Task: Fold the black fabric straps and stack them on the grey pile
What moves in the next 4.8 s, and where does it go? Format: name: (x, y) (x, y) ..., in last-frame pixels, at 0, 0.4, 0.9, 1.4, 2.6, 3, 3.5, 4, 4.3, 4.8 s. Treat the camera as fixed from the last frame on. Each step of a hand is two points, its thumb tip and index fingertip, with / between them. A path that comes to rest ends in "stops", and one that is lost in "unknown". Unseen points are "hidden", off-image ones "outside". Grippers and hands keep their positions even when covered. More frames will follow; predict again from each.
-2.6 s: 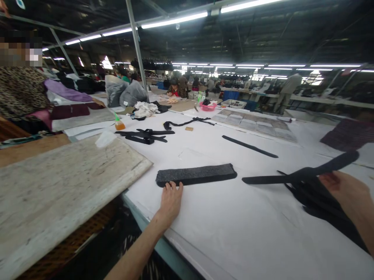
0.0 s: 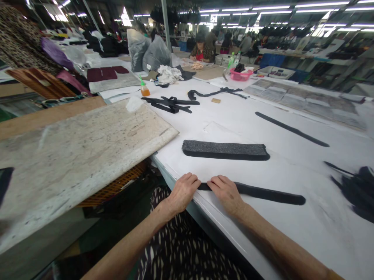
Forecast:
black fabric strap: (247, 190) (246, 189) (247, 190) (247, 192) (226, 191) (216, 196) (201, 200) (194, 202) stops
left hand: (195, 189)/(200, 188) (194, 190)/(199, 190) (191, 190)/(197, 187) (176, 185)/(180, 186) (176, 190)/(173, 201) (172, 193)/(169, 203) (159, 197)/(156, 207) (152, 196)/(150, 204) (183, 195)/(183, 201) (192, 200)/(190, 207)
right hand: (211, 186)/(208, 187) (212, 188)/(207, 186) (211, 189)/(204, 184) (211, 189)/(203, 186) (211, 194)/(204, 191) (220, 197)/(211, 195) (210, 199)/(204, 197) (206, 200)/(203, 202) (205, 200)/(204, 202) (211, 199)/(207, 197)

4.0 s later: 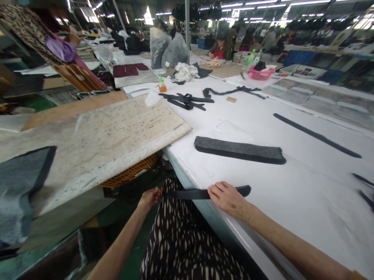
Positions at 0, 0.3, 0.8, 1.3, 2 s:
black fabric strap: (202, 194) (199, 194) (201, 194) (195, 195) (186, 198)
left hand: (163, 184)/(160, 191) (193, 186)/(192, 192) (201, 192)/(198, 198) (193, 193)/(191, 199) (180, 195)/(177, 202)
right hand: (214, 194)/(211, 195) (213, 194)/(212, 195) (219, 193)/(215, 192) (226, 195)/(220, 194) (217, 196)/(214, 197)

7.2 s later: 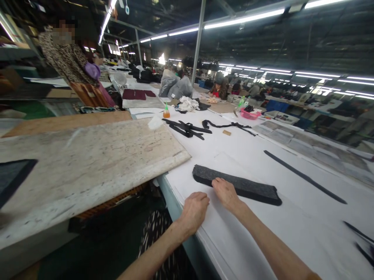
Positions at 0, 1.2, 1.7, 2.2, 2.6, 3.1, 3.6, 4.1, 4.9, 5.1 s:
black fabric strap: hidden (226, 188) (361, 221) (327, 211) (261, 226) (253, 225) (250, 223) (249, 227) stops
left hand: (205, 202)/(208, 206) (197, 203)/(205, 195) (200, 194)/(208, 188) (204, 197)/(214, 191) (222, 196)/(223, 210) (203, 218)/(214, 209) (202, 215)/(209, 215) (199, 214)/(204, 217) (197, 227)/(203, 228) (199, 228)/(204, 226)
right hand: (217, 187)/(214, 189) (223, 184)/(220, 187) outside (333, 223)/(332, 223) (245, 228)/(237, 227) (242, 237)/(230, 231) (215, 218)/(212, 217) (214, 216)/(214, 220) (218, 224)/(213, 222) (217, 226)/(211, 222)

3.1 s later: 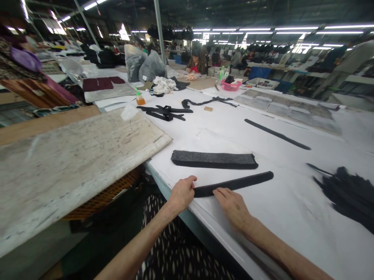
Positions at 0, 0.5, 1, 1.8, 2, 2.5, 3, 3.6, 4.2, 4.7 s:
black fabric strap: (231, 185) (228, 184) (227, 188) (227, 187) (228, 187) (228, 186) (228, 188) (216, 188) (205, 195) (192, 202)
left hand: (187, 191)/(197, 182) (186, 189)/(194, 187) (184, 189)/(189, 190) (184, 199)/(189, 199) (185, 199)/(190, 197) (179, 200)/(187, 196) (168, 193)/(171, 194) (173, 194)/(172, 201) (162, 201)/(161, 207) (153, 209)/(151, 215)
right hand: (222, 197)/(213, 195) (199, 188)/(196, 188) (199, 187)/(199, 190) (202, 193)/(198, 192) (201, 194)/(196, 192) (202, 194)/(195, 191) (202, 194)/(193, 192) (192, 194)/(186, 194) (205, 195)/(198, 194) (199, 199)/(194, 200)

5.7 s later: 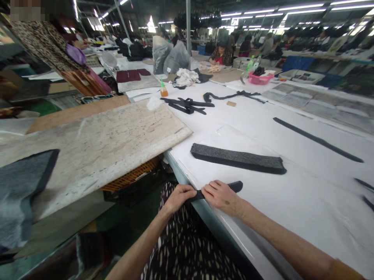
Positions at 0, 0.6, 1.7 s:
black fabric strap: (198, 194) (189, 196) (181, 201)
left hand: (197, 193)/(195, 199) (187, 195)/(185, 201) (175, 199)/(172, 207)
right hand: (207, 193)/(205, 194) (215, 192)/(211, 192) (223, 192)/(217, 192)

